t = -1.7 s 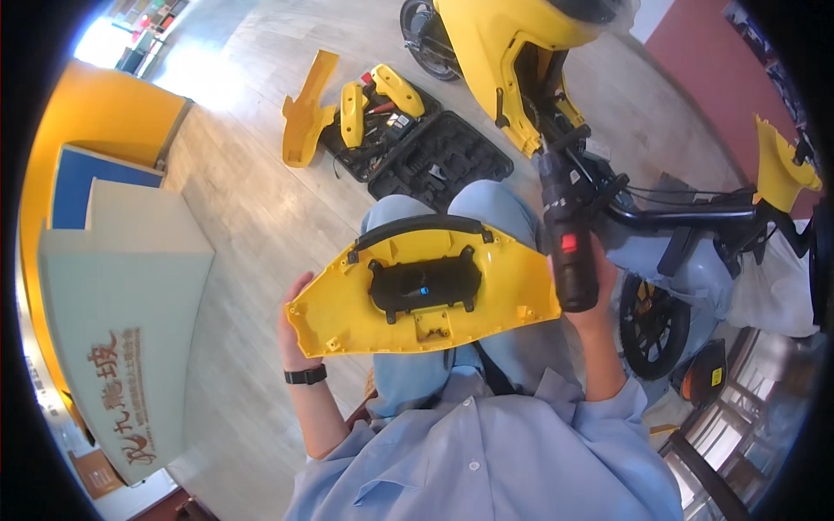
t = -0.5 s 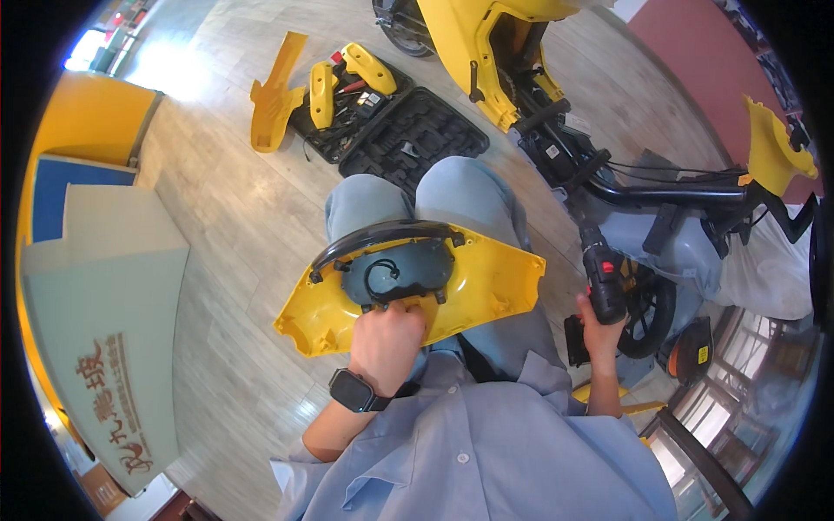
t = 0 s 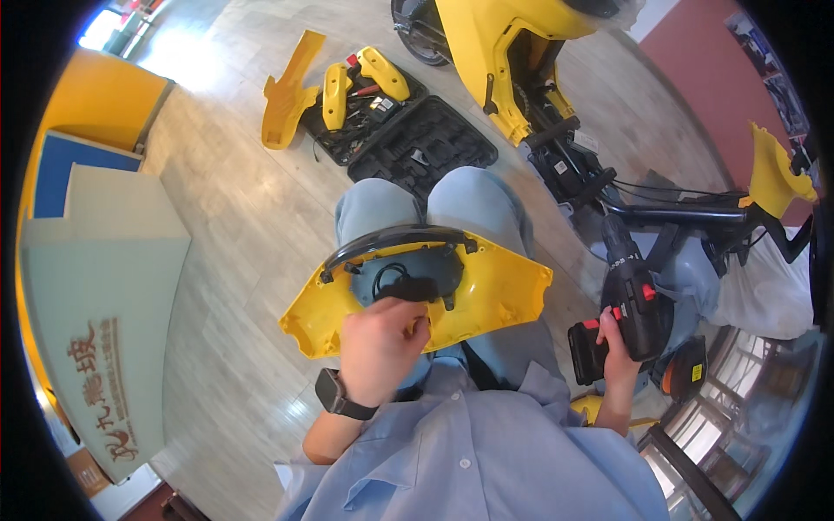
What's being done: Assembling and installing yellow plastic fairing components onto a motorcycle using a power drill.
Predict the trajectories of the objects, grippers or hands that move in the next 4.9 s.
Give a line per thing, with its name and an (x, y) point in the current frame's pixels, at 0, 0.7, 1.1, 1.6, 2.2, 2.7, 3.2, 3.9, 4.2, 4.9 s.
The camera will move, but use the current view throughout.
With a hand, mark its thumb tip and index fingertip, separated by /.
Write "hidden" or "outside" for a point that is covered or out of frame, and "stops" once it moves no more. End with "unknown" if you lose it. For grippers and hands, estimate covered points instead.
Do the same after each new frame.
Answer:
black and red cordless drill: (635, 302) (592, 350) (585, 346) (566, 350) (568, 344) (560, 342) (557, 340) (563, 332) (571, 344) (580, 360)
left hand: (421, 324)/(420, 318) (441, 259)/(420, 281) (439, 256)/(420, 278) (439, 248)/(423, 265) (439, 259)/(439, 247) (425, 271)/(424, 264) (439, 253)/(433, 248) (436, 255)/(432, 250) (417, 290)/(414, 282) (436, 306)/(450, 309)
right hand: (604, 315)/(609, 307) (563, 376)/(582, 341) (564, 368)/(572, 338) (550, 381)/(565, 329) (545, 376)/(556, 333) (544, 376)/(553, 338) (541, 375)/(549, 338) (549, 370)/(554, 334) (554, 381)/(560, 347) (568, 401)/(565, 369)

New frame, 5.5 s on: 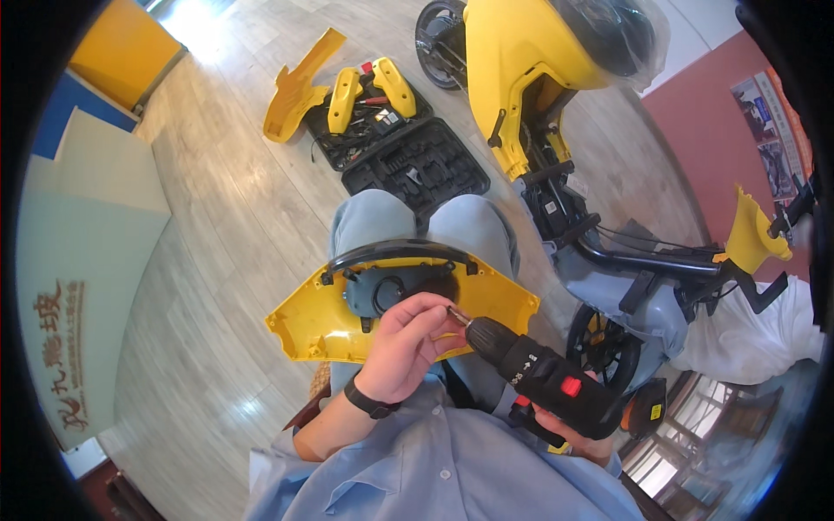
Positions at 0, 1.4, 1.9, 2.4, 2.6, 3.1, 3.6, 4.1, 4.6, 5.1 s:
black and red cordless drill: (554, 382) (547, 316) (553, 328) (550, 329) (548, 329) (546, 329) (550, 321) (548, 309) stops
left hand: (438, 311)/(451, 307) (461, 277)/(476, 270) (462, 270)/(479, 268) (464, 272)/(479, 267) (464, 271)/(479, 267) (468, 271)/(482, 267) (470, 271)/(483, 271) (466, 272)/(480, 272) (473, 288)/(482, 276) (473, 292)/(479, 279)
right hand: (533, 416)/(544, 383) (562, 361)/(549, 314) (560, 374)/(549, 316) (561, 372)/(547, 320) (558, 378)/(545, 319) (558, 376)/(545, 317) (561, 368)/(548, 321) (554, 358)/(549, 327) (557, 358)/(556, 332) (554, 355)/(550, 329)

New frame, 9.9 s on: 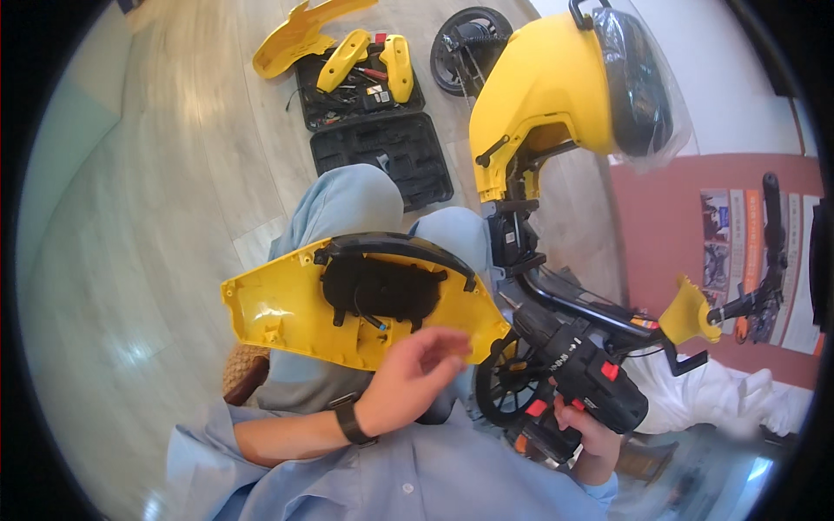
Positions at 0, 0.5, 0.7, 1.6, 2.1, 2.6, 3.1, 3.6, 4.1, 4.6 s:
black and red cordless drill: (586, 373) (515, 408) (493, 413) (486, 407) (485, 404) (484, 404) (481, 407) (480, 405) (479, 408) (470, 429)
left hand: (450, 355)/(457, 332) (357, 344)/(364, 340) (361, 341)/(360, 340) (367, 337)/(371, 330) (366, 335)/(369, 325) (366, 330)/(368, 323) (361, 339)/(369, 327) (363, 324)/(374, 307) (353, 343)/(354, 327) (358, 343)/(365, 313)
right hand: (559, 414)/(560, 379) (493, 431)/(497, 411) (472, 435)/(484, 412) (466, 437)/(475, 410) (467, 431)/(479, 403) (467, 430)/(477, 404) (466, 432)/(476, 403) (464, 431)/(476, 405) (463, 438)/(472, 410) (456, 449)/(456, 425)

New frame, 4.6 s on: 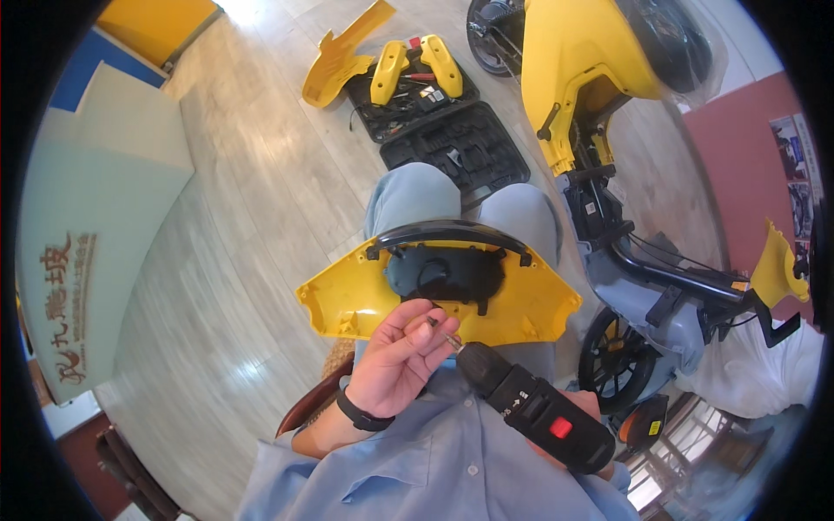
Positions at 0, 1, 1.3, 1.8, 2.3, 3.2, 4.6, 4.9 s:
black and red cordless drill: (542, 415) (530, 351) (522, 324) (528, 299) (506, 286) (511, 259) (516, 259) (494, 269)
yellow fairing with black instrument panel: (440, 284) (440, 284) (435, 290) (433, 293) (432, 295) (466, 283) stops
small screw: (433, 322) (423, 275) hidden hidden hidden hidden hidden hidden
left hand: (419, 329)/(426, 301) (409, 285)/(419, 267) (411, 304)/(409, 250) (414, 305)/(405, 263) (408, 300)/(399, 268) (459, 340)/(461, 329) stops
right hand: (526, 437)/(527, 411) (522, 396)/(519, 352) (520, 370)/(512, 337) (517, 358)/(518, 333) (498, 345)/(505, 316) (521, 325)/(516, 297) (525, 323)/(523, 294) (505, 324)/(501, 299)

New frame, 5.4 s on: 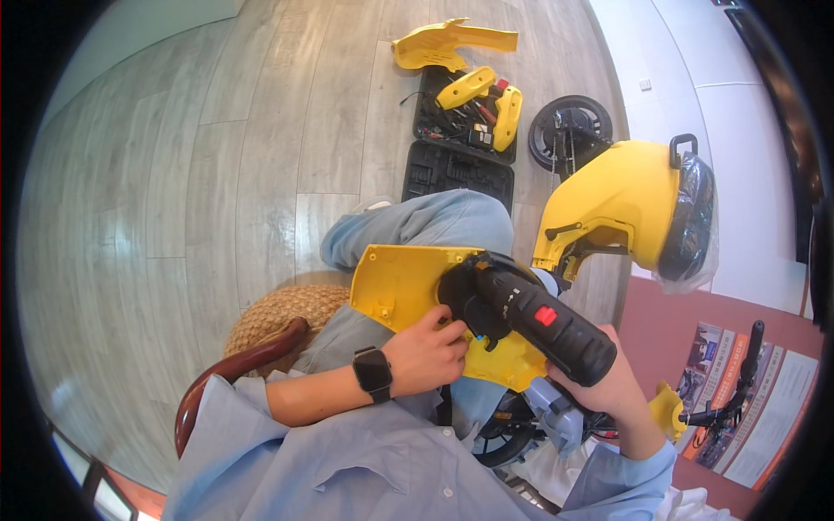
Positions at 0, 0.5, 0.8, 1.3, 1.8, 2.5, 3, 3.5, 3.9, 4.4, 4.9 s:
black and red cordless drill: (549, 326) (544, 328) (545, 328) (542, 326) (528, 338) (586, 366) (535, 378) (523, 400) (536, 399) (566, 373) (604, 356)
yellow fairing with black instrument panel: (452, 313) (451, 313) (450, 313) (449, 313) (449, 315) (452, 315) (463, 311) (471, 335) (474, 336) (476, 333) (494, 332)
right hand: (546, 369)/(549, 341) (559, 356)/(562, 326) (558, 356)/(560, 324) (555, 353)/(556, 321) (544, 374)/(546, 336) (564, 415)/(560, 380) (518, 414)/(507, 382) (498, 434)/(493, 399) (509, 432)/(498, 398) (546, 416)/(524, 387) (589, 393)/(574, 378)

